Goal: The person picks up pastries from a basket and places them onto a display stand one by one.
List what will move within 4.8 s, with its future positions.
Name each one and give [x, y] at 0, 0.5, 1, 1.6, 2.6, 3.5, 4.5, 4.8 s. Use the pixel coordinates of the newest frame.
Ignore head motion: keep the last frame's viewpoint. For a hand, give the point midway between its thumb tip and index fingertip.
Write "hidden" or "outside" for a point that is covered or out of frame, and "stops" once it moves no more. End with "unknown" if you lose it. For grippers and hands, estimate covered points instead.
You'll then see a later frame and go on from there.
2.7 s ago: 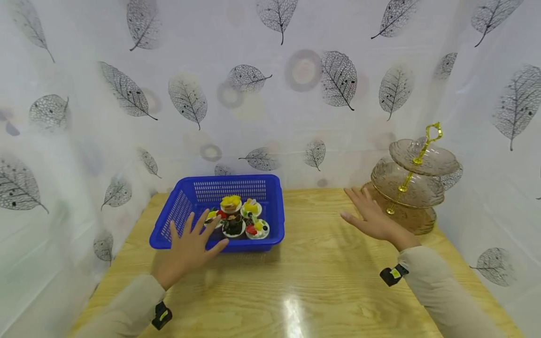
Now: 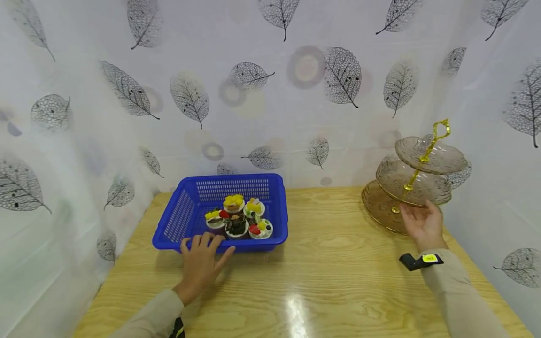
three-tier glass display stand with gold handle: hidden [411, 181] [382, 183] [346, 186] [328, 187] stops

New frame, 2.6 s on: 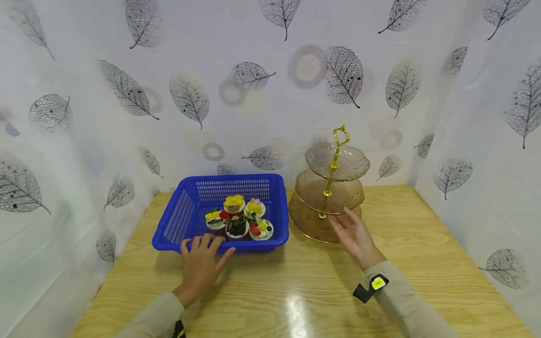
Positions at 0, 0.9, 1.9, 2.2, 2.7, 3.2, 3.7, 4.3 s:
pink cupcake with strawberry and blueberry topping: [261, 230] [261, 230] [261, 230] [259, 230] [258, 231] [256, 226] [257, 214] [272, 198]
right hand: [344, 208] [304, 218] [257, 222] [259, 227] [261, 226] [260, 223] [258, 214] [273, 195]

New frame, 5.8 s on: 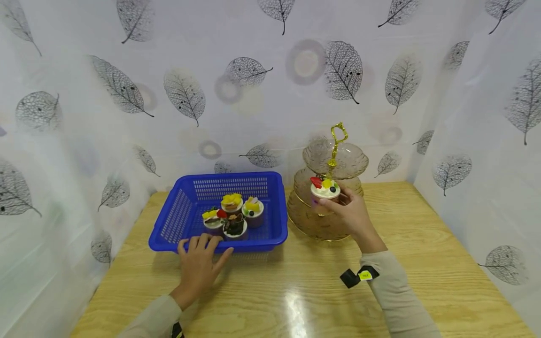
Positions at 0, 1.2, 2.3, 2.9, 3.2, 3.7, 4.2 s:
pink cupcake with strawberry and blueberry topping: [325, 192] [336, 192] [342, 190] stops
left hand: [226, 246] [227, 245] [226, 246] [224, 246] [216, 247] [210, 247] [210, 248]
right hand: [326, 190] [335, 189] [344, 187] [345, 187] [349, 194] [298, 202] [259, 194]

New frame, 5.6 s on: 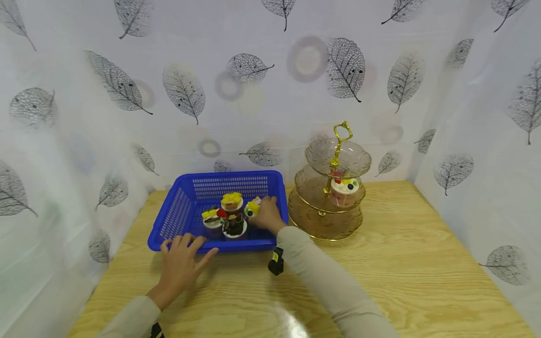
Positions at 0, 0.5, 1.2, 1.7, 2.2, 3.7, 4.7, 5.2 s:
pink cupcake with yellow fruit and blueberry topping: [254, 211] [254, 200] [286, 191] [305, 191] [317, 193] [325, 191] stops
right hand: [255, 211] [253, 199] [286, 186] [306, 189] [319, 190] [327, 189] stops

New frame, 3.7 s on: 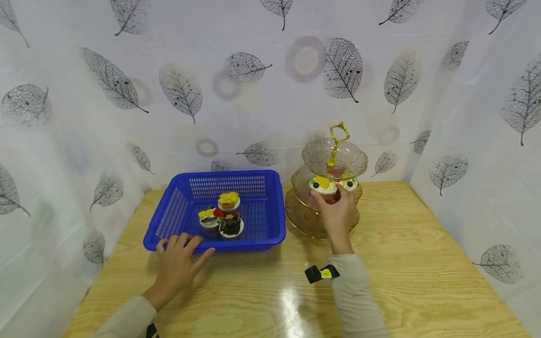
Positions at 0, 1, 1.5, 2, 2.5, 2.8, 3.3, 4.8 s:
right hand: [324, 188] [323, 190] [323, 190] [324, 191] [315, 197] [285, 200] [249, 207] [234, 225]

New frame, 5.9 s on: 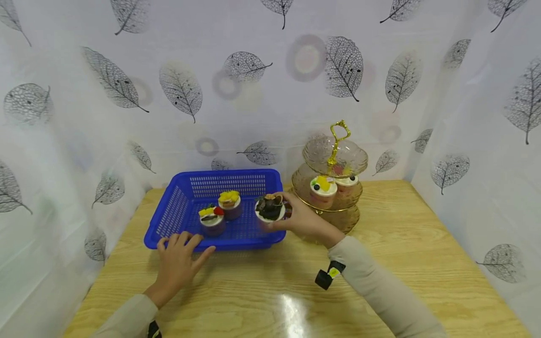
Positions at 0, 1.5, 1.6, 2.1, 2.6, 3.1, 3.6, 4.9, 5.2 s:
chocolate-topped cupcake: [270, 211] [332, 233] [332, 233] [335, 229] [333, 226] [331, 223] [332, 222] [336, 210] [337, 210]
right hand: [267, 213] [333, 229] [334, 229] [338, 224] [336, 223] [334, 219] [333, 217] [347, 210] [347, 210]

